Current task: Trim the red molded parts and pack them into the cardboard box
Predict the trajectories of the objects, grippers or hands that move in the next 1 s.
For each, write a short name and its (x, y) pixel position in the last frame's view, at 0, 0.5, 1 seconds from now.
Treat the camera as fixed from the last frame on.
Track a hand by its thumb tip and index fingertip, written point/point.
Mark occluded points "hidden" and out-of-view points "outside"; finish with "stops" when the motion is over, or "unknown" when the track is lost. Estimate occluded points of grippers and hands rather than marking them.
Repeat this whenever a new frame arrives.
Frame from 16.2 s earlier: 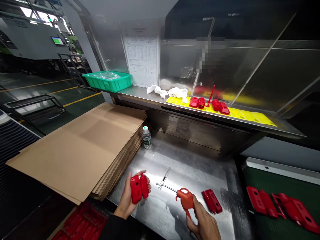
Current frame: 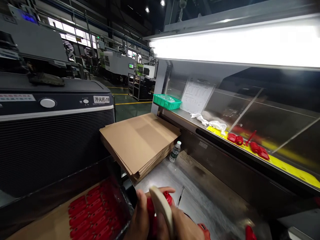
red molded part: (156, 208) (154, 199) (158, 188)
left hand: (141, 186)/(165, 183) (136, 178)/(161, 181) (155, 170)/(164, 176)

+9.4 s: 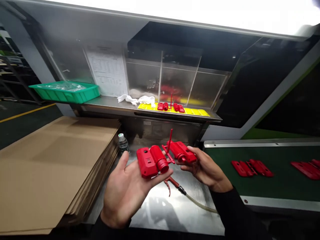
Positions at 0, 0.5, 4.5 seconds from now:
red molded part: (152, 161) (143, 179) (129, 203)
red molded part: (182, 153) (180, 164) (175, 179)
left hand: (130, 150)/(158, 148) (114, 165)/(144, 156) (131, 185)/(140, 188)
right hand: (188, 148)/(181, 150) (184, 165)/(176, 155) (154, 183)/(153, 174)

